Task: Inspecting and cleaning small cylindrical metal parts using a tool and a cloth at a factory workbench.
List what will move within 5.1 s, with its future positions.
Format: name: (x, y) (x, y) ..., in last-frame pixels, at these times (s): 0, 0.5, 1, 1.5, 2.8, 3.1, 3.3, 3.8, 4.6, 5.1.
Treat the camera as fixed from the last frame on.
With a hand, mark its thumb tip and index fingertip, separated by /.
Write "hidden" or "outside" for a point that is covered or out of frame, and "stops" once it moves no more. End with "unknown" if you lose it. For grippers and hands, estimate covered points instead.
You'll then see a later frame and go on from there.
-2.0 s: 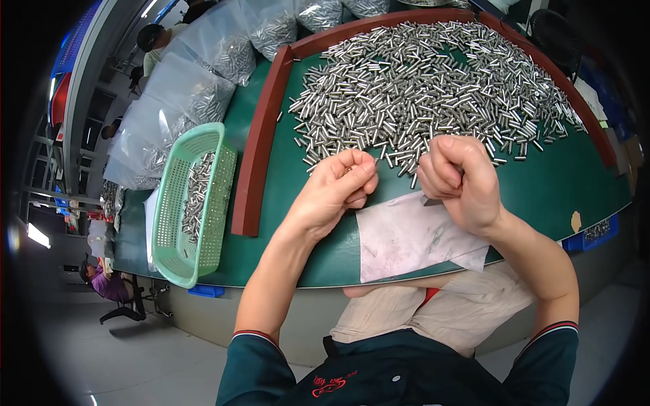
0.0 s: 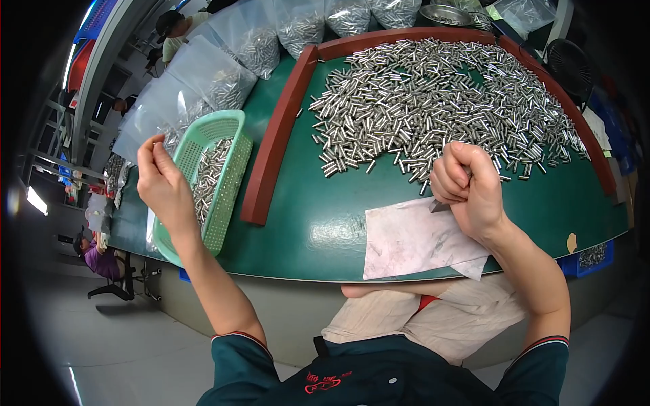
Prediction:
small bunch of metal cylinders: hidden hidden hidden hidden (351, 167) (355, 171) (401, 221) (411, 221) (410, 217) (410, 215)
left hand: (158, 144)/(162, 139) (293, 158)/(289, 154) (326, 173)/(323, 169) (320, 164)/(318, 163) (351, 171)/(356, 165) (355, 177)/(359, 174) (387, 219)/(392, 212) (407, 232)/(407, 218) (400, 224)/(405, 212) (400, 222)/(404, 213)

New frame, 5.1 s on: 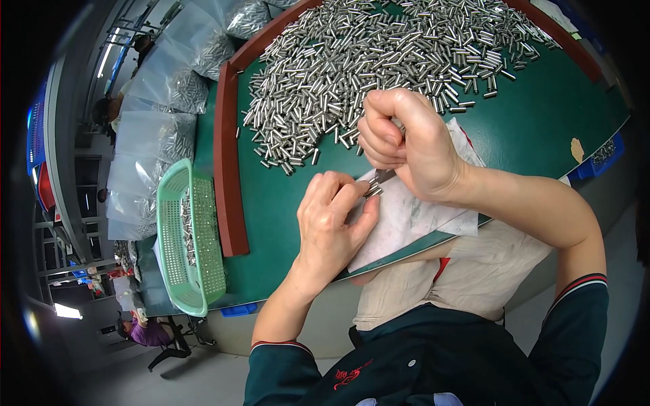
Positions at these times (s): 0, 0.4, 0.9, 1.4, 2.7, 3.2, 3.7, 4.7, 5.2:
small metal scraper blade: (384, 176) (385, 177) (384, 177) (384, 176) hidden (389, 184) (387, 185) stops

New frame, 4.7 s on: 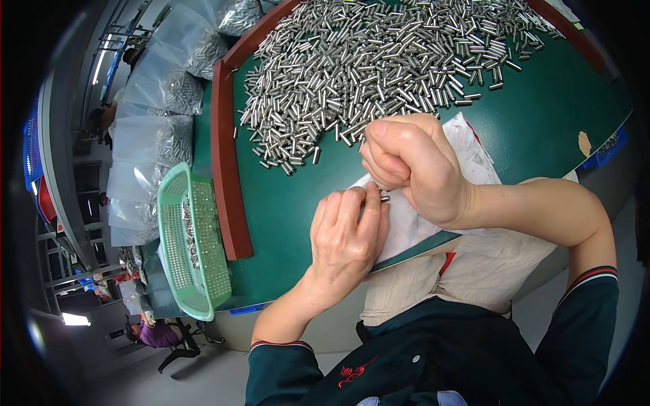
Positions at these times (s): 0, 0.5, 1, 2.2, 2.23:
small bunch of metal cylinders: (384, 196) (381, 187) (381, 187) (376, 181) (376, 180)
left hand: (376, 208)/(372, 187) (373, 201)/(373, 193) (373, 201)/(371, 192) (371, 193)/(364, 190) (370, 191)/(363, 191)
right hand: (373, 124)/(405, 172) (386, 110)/(419, 156) (385, 110)/(419, 157) (375, 113)/(407, 153) (375, 111)/(407, 153)

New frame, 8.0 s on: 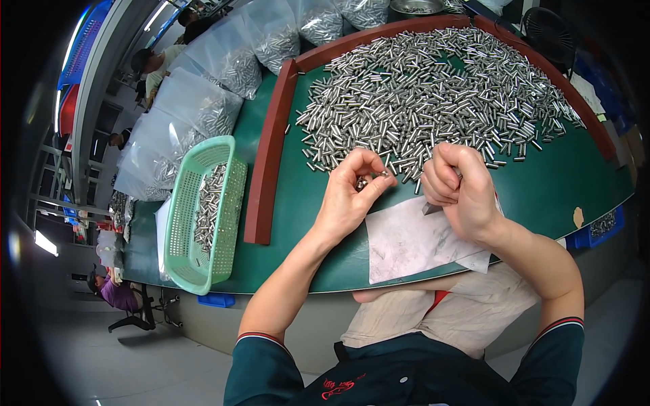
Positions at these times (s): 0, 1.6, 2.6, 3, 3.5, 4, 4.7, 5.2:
small bunch of metal cylinders: (363, 183) hidden hidden (384, 220) (383, 219) (385, 220) (380, 206) (376, 196)
small metal cylinder: hidden hidden hidden (410, 214) (409, 213) (410, 213) (390, 192) (399, 195)
left hand: (387, 177)/(378, 171) (354, 165)/(351, 161) (404, 216)/(396, 214) (403, 217)/(394, 215) (403, 216)/(392, 215) (404, 216)/(392, 216) (387, 182)/(392, 190) (402, 202)/(397, 194)

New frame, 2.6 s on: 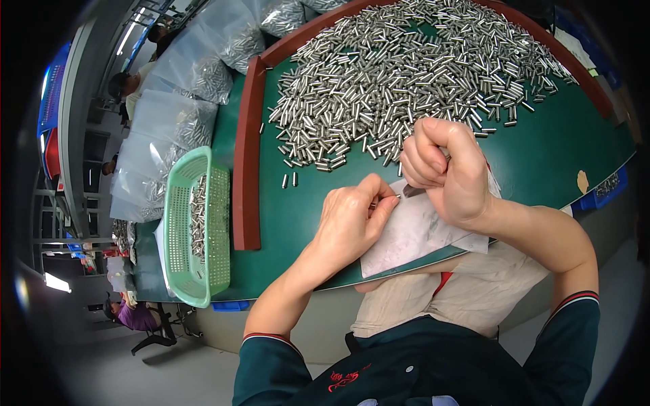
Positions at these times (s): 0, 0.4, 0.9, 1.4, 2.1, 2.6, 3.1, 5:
small bunch of metal cylinders: hidden (370, 209) (369, 208) (371, 209) (363, 195) (357, 185) (352, 188) (324, 169)
small metal cylinder: hidden (398, 198) (396, 197) (398, 198) (369, 180) (381, 180) (361, 166) (350, 153)
left hand: (391, 201)/(383, 201) (390, 203)/(380, 201) (390, 202)/(378, 202) (392, 202)/(378, 203) (364, 169)/(371, 177) (386, 187)/(379, 180) (351, 159)/(369, 158) (347, 160)/(346, 154)
right hand: (425, 118)/(442, 165) (422, 124)/(439, 168) (419, 124)/(437, 166) (421, 130)/(437, 175) (424, 129)/(441, 175) (418, 130)/(438, 170) stops

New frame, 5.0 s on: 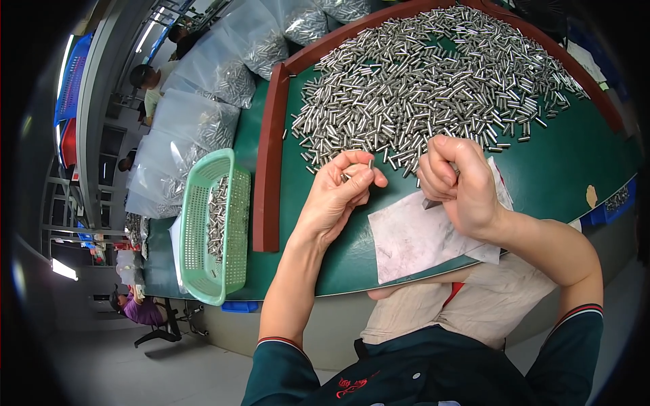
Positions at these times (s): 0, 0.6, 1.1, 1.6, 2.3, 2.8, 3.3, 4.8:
small bunch of metal cylinders: (345, 178) (351, 180) (354, 181) (350, 180) (316, 183) hidden hidden hidden
small metal cylinder: (371, 163) (377, 172) (375, 179) hidden hidden hidden hidden hidden
small metal cylinder: hidden hidden hidden hidden hidden hidden (355, 169) (409, 207)
left hand: (368, 170)/(367, 164) (378, 176)/(376, 169) (383, 182)/(372, 174) (375, 176)/(367, 171) (341, 173)/(332, 186) (350, 179)/(334, 186) (344, 171)/(347, 170) (400, 214)/(392, 213)

